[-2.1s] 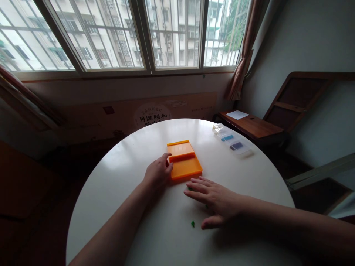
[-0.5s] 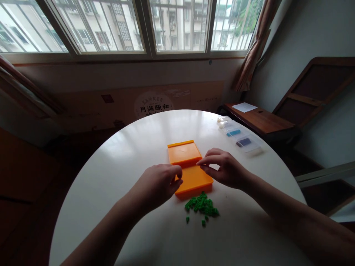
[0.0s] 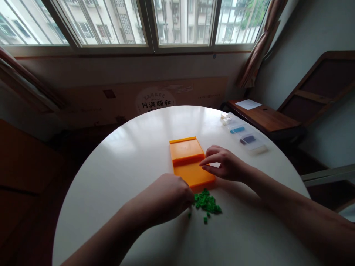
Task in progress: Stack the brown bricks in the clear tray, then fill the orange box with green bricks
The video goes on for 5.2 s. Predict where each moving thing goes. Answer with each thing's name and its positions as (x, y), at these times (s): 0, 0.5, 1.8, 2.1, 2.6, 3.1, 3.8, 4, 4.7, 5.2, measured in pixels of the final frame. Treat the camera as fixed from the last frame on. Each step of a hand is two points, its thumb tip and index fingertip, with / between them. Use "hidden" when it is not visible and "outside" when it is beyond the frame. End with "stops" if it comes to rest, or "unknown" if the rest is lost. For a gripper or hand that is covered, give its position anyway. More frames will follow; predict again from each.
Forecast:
green brick: hidden hidden (181, 200) (183, 168) (194, 172) (194, 173) (184, 170) stops
left hand: (186, 201)/(184, 213) (178, 196)/(179, 206) (172, 199)/(173, 205) (178, 169)/(179, 171) (192, 175)/(194, 175) (191, 176)/(190, 170) (176, 168)/(170, 173) (176, 168)/(170, 173) (178, 163)/(174, 153) (181, 166)/(173, 147)
right hand: (204, 168)/(201, 168) (208, 212)/(204, 214) (202, 224)/(198, 222) (199, 190)/(196, 192) (197, 176)/(193, 172) (198, 176)/(195, 173) (186, 172)/(184, 167) (190, 175)/(188, 174) (201, 217)/(209, 222) (196, 197)/(200, 203)

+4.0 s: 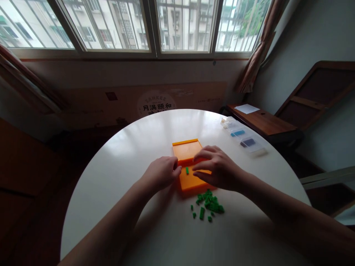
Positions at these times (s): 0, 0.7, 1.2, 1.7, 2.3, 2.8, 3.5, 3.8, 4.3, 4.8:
green brick: (202, 214) hidden hidden hidden (185, 170) stops
left hand: (180, 168)/(175, 173) (183, 163)/(178, 154) (185, 167)/(177, 149) (179, 160)/(177, 152) (184, 177)/(179, 178) (184, 175)/(182, 176) (185, 176)/(181, 176) (184, 175)/(182, 175) (184, 175)/(181, 176) (186, 167)/(178, 177)
right hand: (195, 174)/(193, 174) (206, 215)/(214, 219) (201, 195)/(205, 201) (196, 172)/(195, 177) (190, 172)/(189, 175) (188, 169)/(187, 170) (189, 170)/(188, 168) (189, 168)/(187, 169) (188, 169)/(187, 170) (200, 166)/(198, 168)

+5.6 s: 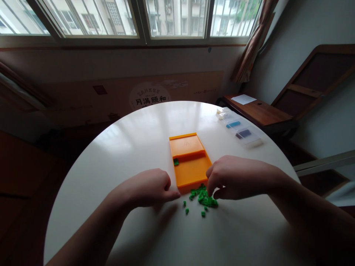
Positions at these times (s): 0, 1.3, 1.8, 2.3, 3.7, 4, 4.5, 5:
green brick: hidden hidden hidden hidden hidden (216, 174) (202, 165) (195, 164)
left hand: (179, 194)/(160, 201) (178, 195)/(161, 203) (188, 202)/(193, 207) (188, 202)/(194, 212) (191, 205)/(193, 212) (191, 206)/(195, 210) (192, 204)/(191, 210) (177, 166)/(176, 166)
right hand: (217, 194)/(213, 203) (219, 192)/(218, 197) (218, 200)/(216, 206) (221, 197)/(219, 203) (222, 196)/(223, 201) (223, 172)/(218, 177) (208, 164)/(201, 167) (199, 166)/(195, 167)

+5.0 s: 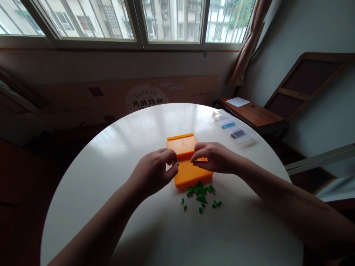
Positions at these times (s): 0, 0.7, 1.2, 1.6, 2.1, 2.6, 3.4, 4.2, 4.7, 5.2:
green brick: (192, 163) (187, 165) (181, 163) (177, 161) stops
green brick: (176, 163) (168, 154) hidden hidden hidden (168, 154) (180, 159) (177, 160) stops
left hand: (175, 165)/(174, 165) (167, 156)/(170, 153) (168, 161)/(170, 160) (168, 162)/(171, 162) (167, 161)/(171, 162) (168, 156)/(170, 153) (168, 162)/(171, 162) (183, 178)/(178, 176) stops
right hand: (196, 164)/(192, 166) (192, 165)/(187, 167) (186, 166)/(184, 169) (185, 165)/(179, 165) (183, 164)/(181, 167) (184, 156)/(179, 156) (184, 160)/(180, 159) (184, 163)/(182, 165) stops

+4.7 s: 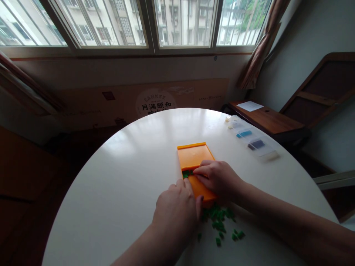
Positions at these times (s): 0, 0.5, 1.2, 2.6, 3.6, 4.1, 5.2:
left hand: (198, 196)/(190, 193) (198, 196)/(190, 190) (198, 196)/(189, 193) (196, 216)/(207, 222) (184, 205)/(179, 211) (186, 190)/(174, 200) (189, 192)/(178, 201)
right hand: (198, 174)/(195, 177) (196, 175)/(195, 178) (197, 175)/(194, 177) (222, 217)/(221, 223) (218, 219)/(222, 224) (208, 175)/(206, 176) (204, 178)/(200, 180)

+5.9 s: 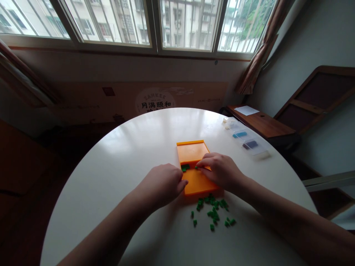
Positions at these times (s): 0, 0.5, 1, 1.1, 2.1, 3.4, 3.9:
left hand: (186, 182)/(175, 190) (185, 182)/(176, 189) (184, 181)/(175, 188) (184, 181)/(175, 188) (185, 181)/(178, 186) (184, 182)/(177, 185) (192, 195)/(190, 202)
right hand: (201, 168)/(197, 168) (201, 169)/(198, 169) (204, 171)/(200, 172) (204, 172)/(201, 173) (201, 170)/(199, 171) (197, 166)/(192, 167) (217, 183)/(209, 188)

